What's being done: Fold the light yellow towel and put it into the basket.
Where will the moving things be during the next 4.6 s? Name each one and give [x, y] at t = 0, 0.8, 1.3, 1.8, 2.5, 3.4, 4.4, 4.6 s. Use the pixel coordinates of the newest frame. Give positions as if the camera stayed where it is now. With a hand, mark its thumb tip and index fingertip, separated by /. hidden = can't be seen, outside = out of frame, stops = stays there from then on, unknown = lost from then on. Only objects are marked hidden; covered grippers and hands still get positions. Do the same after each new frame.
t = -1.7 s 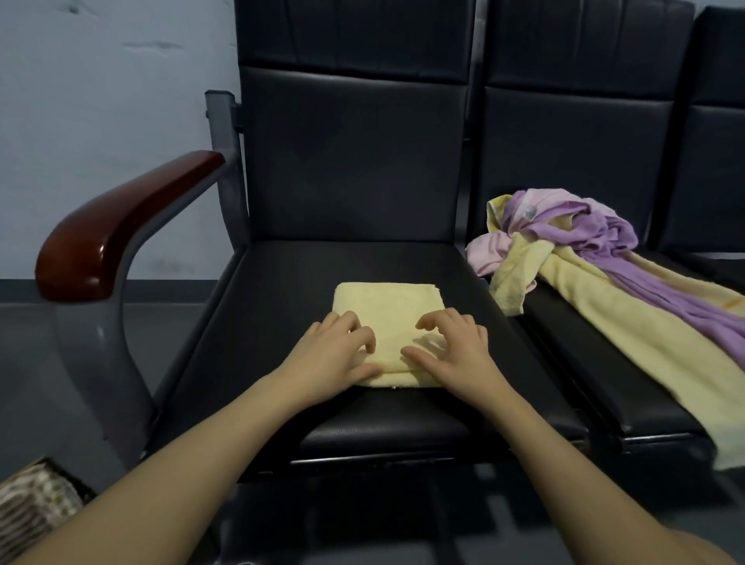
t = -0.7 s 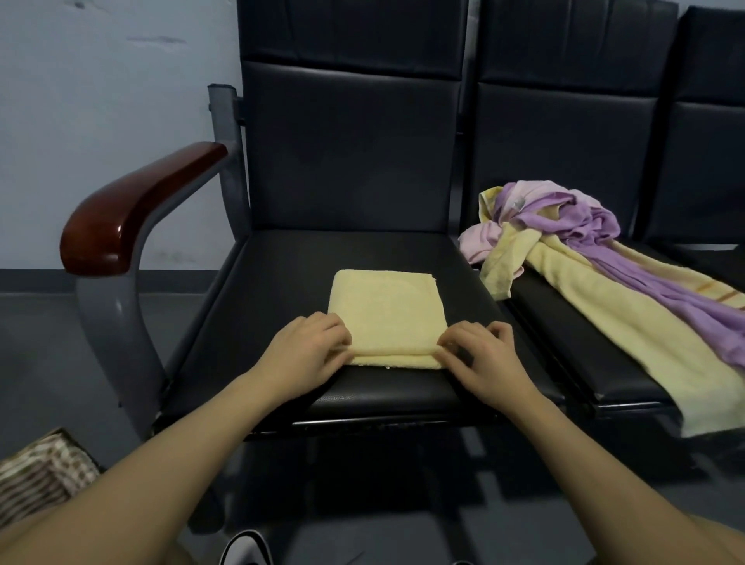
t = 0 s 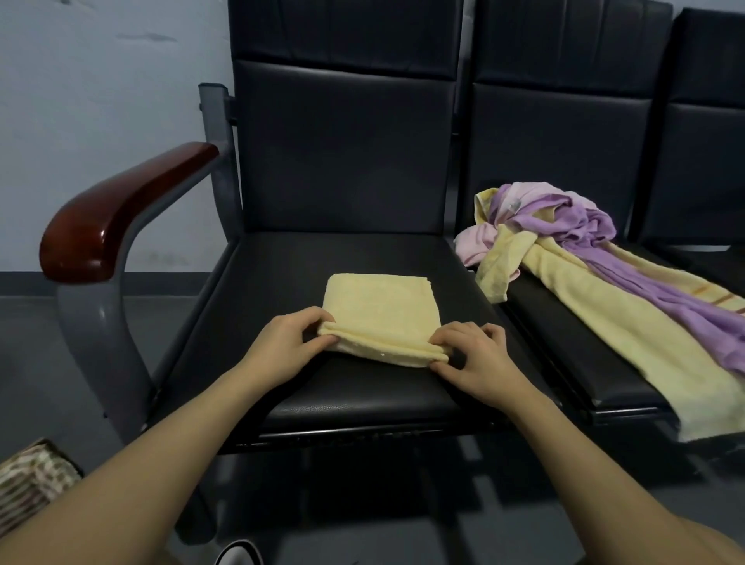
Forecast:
light yellow folded towel: [382, 319] [383, 287] [385, 296] [376, 313] [372, 318] outside outside outside
left hand: [334, 337]/[336, 327] [329, 244]/[322, 240] [372, 288]/[368, 276] [343, 290]/[343, 276] [339, 299]/[342, 282] outside outside outside
right hand: [431, 358]/[426, 347] [430, 258]/[433, 249] [399, 275]/[390, 263] [409, 297]/[399, 298] [404, 321]/[389, 296] [67, 323]/[32, 299] outside outside

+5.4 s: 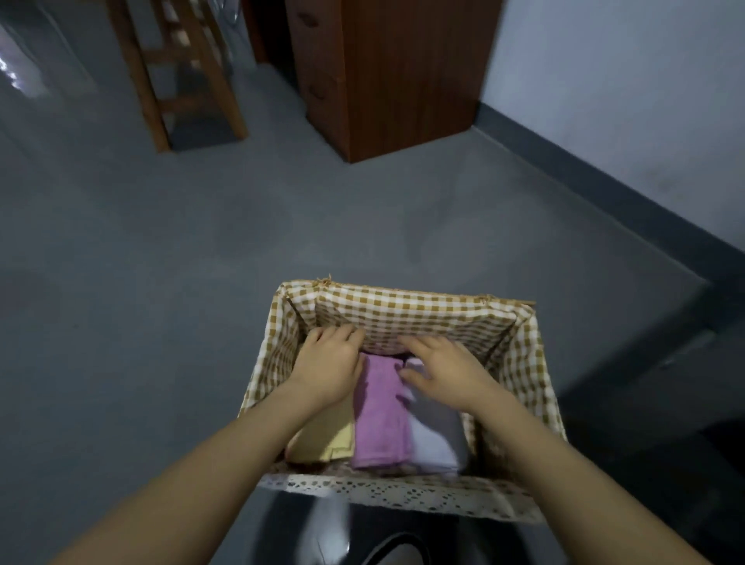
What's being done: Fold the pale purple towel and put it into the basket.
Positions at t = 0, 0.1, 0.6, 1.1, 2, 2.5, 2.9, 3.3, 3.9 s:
left hand: [365, 346]/[367, 322] [387, 332]/[391, 304] outside unknown
right hand: [399, 365]/[396, 330] [428, 353]/[424, 314] outside unknown

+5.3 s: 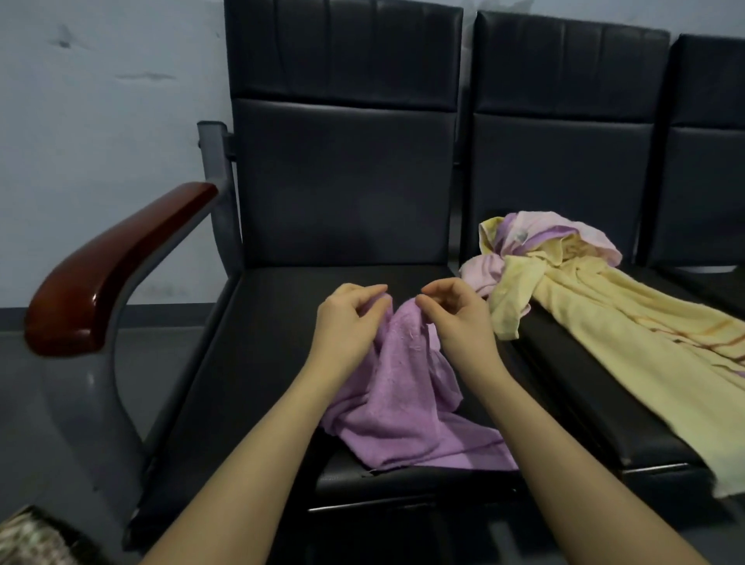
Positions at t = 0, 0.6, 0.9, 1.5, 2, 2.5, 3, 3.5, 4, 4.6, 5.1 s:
pale purple towel: [402, 396] [391, 392] [382, 397] [389, 391] [404, 392] [435, 344] [400, 236] [394, 317] [388, 339] [380, 355] [381, 340]
left hand: [390, 298]/[386, 279] [369, 302]/[361, 287] [359, 312]/[350, 296] [351, 310]/[345, 272] [338, 303]/[340, 291] [352, 180]/[316, 128] [283, 33]/outside [250, 137]/[246, 90] [230, 159]/[226, 145] [200, 201]/[199, 208] [240, 200]/[243, 206]
right hand: [419, 298]/[422, 291] [403, 336]/[407, 320] [383, 356]/[403, 329] [421, 329]/[418, 327] [461, 315]/[463, 289] [509, 169]/[513, 153] [577, 70]/[610, 5] [551, 137]/[545, 123] [557, 167]/[553, 153] [546, 206]/[537, 211] [519, 207]/[513, 204]

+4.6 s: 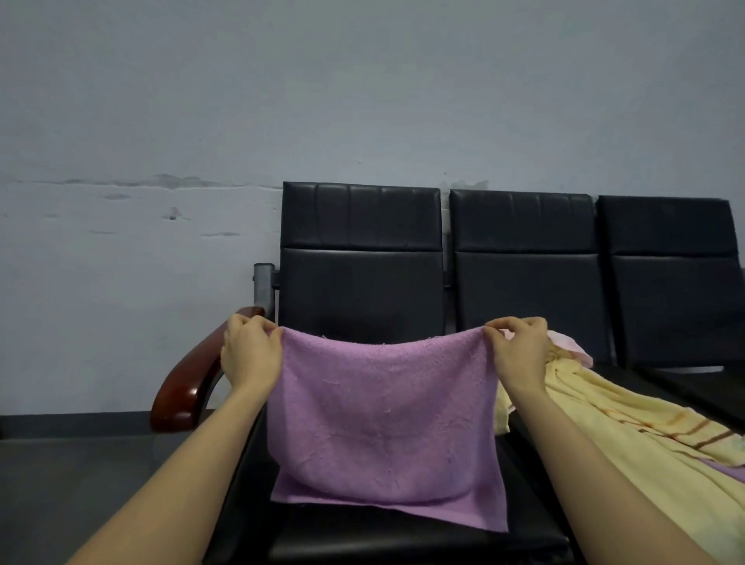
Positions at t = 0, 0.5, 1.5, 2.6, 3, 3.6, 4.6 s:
pale purple towel: [387, 426] [388, 420] [386, 442] [383, 479] stops
left hand: [276, 326]/[274, 330] [295, 323]/[296, 327] [298, 409]/[300, 415] [352, 427]/[348, 411] [338, 389]/[335, 382] [326, 402]/[324, 403] [288, 403]/[287, 399]
right hand: [491, 325]/[486, 328] [480, 324]/[474, 322] [468, 404]/[462, 403] [414, 419]/[414, 422] [432, 386]/[431, 385] [434, 391]/[432, 391] [464, 396]/[459, 385]

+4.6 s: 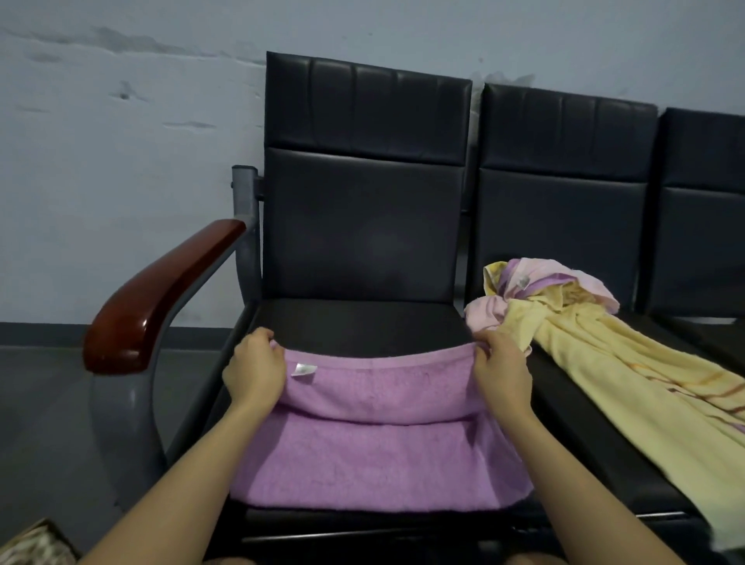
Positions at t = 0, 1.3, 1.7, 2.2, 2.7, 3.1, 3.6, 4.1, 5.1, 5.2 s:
pale purple towel: [380, 431] [370, 420] [382, 415] [385, 411] [385, 410] [387, 414] [390, 395] [410, 317] [410, 353] [410, 352]
left hand: [270, 340]/[269, 334] [295, 328]/[300, 327] [302, 340]/[307, 338] [306, 329]/[306, 318] [312, 331]/[313, 321] [318, 339]/[320, 329] [312, 300]/[312, 292] [296, 202]/[290, 195] [277, 237]/[282, 237] [279, 228]/[282, 231]
right hand: [482, 345]/[476, 331] [439, 336]/[432, 339] [454, 360]/[448, 353] [458, 351]/[453, 347] [466, 345]/[460, 340] [452, 372]/[460, 367] [466, 327]/[464, 314] [539, 236]/[526, 232] [551, 263]/[545, 260] [559, 259]/[553, 253]

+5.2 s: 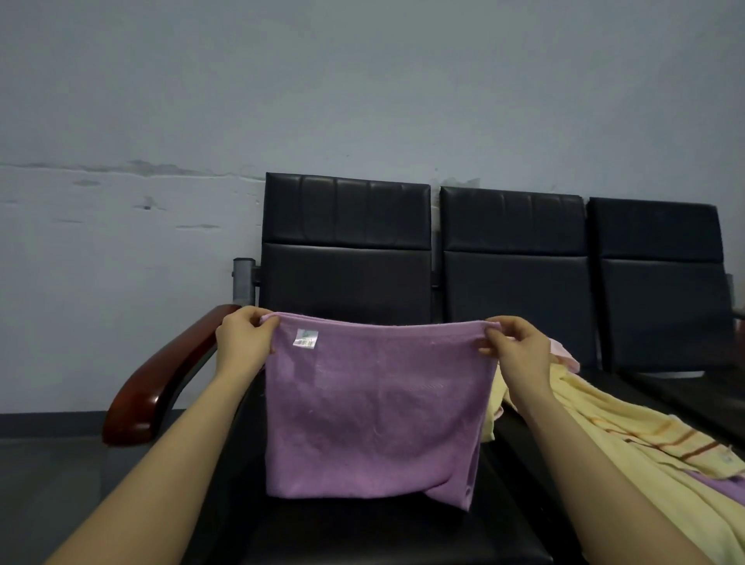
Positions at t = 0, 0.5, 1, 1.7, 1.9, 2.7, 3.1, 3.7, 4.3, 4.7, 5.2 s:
pale purple towel: [376, 409] [373, 421] [368, 441] [377, 348] [378, 316] [359, 450] [360, 419] [359, 411] [346, 448] [346, 448] [338, 477]
left hand: [272, 313]/[274, 315] [264, 306]/[265, 307] [265, 345]/[269, 346] [275, 270]/[275, 271] [282, 254]/[281, 252] [262, 403]/[265, 403] [272, 389]/[275, 391] [284, 397]/[275, 388] [331, 442]/[327, 421] [303, 455]/[304, 431] [259, 457]/[260, 440]
right hand: [491, 327]/[487, 323] [487, 344]/[476, 336] [485, 380]/[482, 365] [474, 293]/[473, 280] [469, 271]/[470, 260] [455, 402]/[446, 396] [451, 398]/[442, 394] [430, 403]/[431, 396] [377, 440]/[374, 423] [367, 461]/[366, 445] [339, 471]/[332, 447]

